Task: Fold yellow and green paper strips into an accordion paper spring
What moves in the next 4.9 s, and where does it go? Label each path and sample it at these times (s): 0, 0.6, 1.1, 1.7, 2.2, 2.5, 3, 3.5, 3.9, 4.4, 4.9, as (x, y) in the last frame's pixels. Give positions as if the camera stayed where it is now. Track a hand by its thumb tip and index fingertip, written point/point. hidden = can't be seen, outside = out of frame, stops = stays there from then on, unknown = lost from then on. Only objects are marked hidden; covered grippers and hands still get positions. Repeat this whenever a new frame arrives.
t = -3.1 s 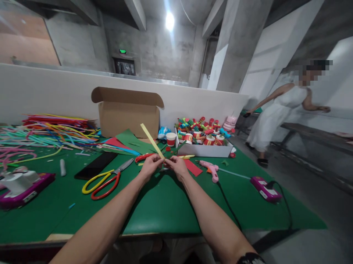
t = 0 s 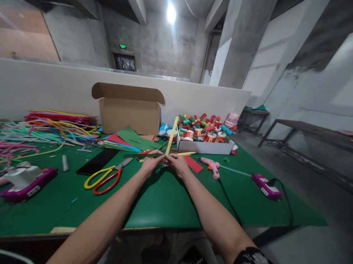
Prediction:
yellow and green paper strips folded together: (167, 154) (167, 154) (167, 154) (164, 152) (167, 154) (171, 153) (169, 154) (180, 147) (165, 153) stops
left hand: (167, 154)/(163, 156) (167, 154)/(163, 158) (167, 154)/(164, 158) (165, 153)/(163, 155) (167, 155)/(165, 156) (163, 152)/(161, 150) (161, 148)/(160, 155) (165, 152)/(163, 146) (166, 152)/(161, 158) stops
right hand: (166, 154)/(166, 156) (166, 155)/(167, 156) (165, 156)/(167, 157) (169, 152)/(171, 153) (166, 154)/(168, 155) (171, 152)/(172, 154) (169, 155)/(171, 156) (181, 145)/(183, 148) (165, 155)/(166, 155) stops

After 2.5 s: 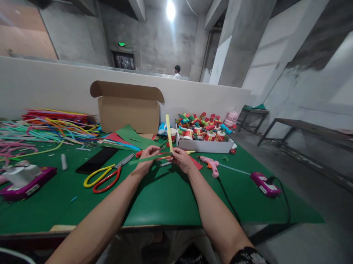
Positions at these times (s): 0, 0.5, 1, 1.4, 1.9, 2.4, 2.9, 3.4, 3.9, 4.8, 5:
yellow and green paper strips folded together: (171, 152) (169, 153) (180, 146) (165, 152) stops
left hand: (163, 150)/(161, 149) (161, 147)/(160, 153) (164, 151)/(162, 145) (166, 151)/(161, 157) (166, 152)/(164, 154) (166, 153)/(162, 155) (166, 155)/(163, 156) (166, 156)/(164, 156) (166, 154)/(163, 158) (166, 153)/(162, 157) (168, 153)/(164, 156)
right hand: (171, 151)/(172, 153) (169, 154)/(171, 155) (180, 144)/(183, 146) (164, 154)/(166, 154) stops

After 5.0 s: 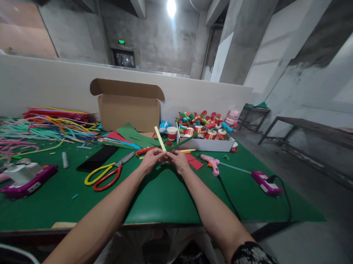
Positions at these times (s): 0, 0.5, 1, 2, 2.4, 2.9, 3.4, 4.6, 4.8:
right hand: (165, 152)/(168, 153) (164, 152)/(166, 154) (165, 152)/(166, 153) (190, 139)/(192, 143) (189, 140)/(189, 144) (168, 151)/(169, 153) stops

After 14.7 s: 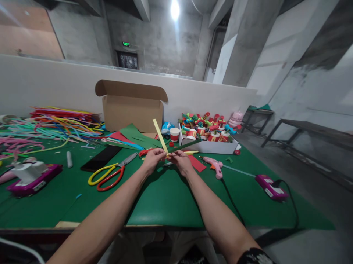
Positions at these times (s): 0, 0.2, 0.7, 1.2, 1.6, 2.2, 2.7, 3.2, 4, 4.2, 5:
yellow and green paper strips folded together: (167, 153) (168, 155) (167, 153) (171, 152) (169, 153) (177, 148) (178, 149) (176, 149) stops
left hand: (169, 152)/(166, 155) (170, 153)/(166, 156) (170, 154)/(166, 157) (173, 157)/(170, 154) (170, 154)/(167, 157) (117, 152)/(106, 146) (113, 154)/(105, 148) (98, 147)/(98, 146) (92, 149)/(99, 146) (93, 151)/(101, 148) (94, 159)/(104, 152)
right hand: (170, 152)/(172, 153) (169, 153)/(170, 154) (169, 153)/(170, 154) (171, 150)/(171, 152) (168, 153)/(169, 153) (176, 149)/(177, 150) (177, 148)/(178, 151) (175, 149)/(176, 151) stops

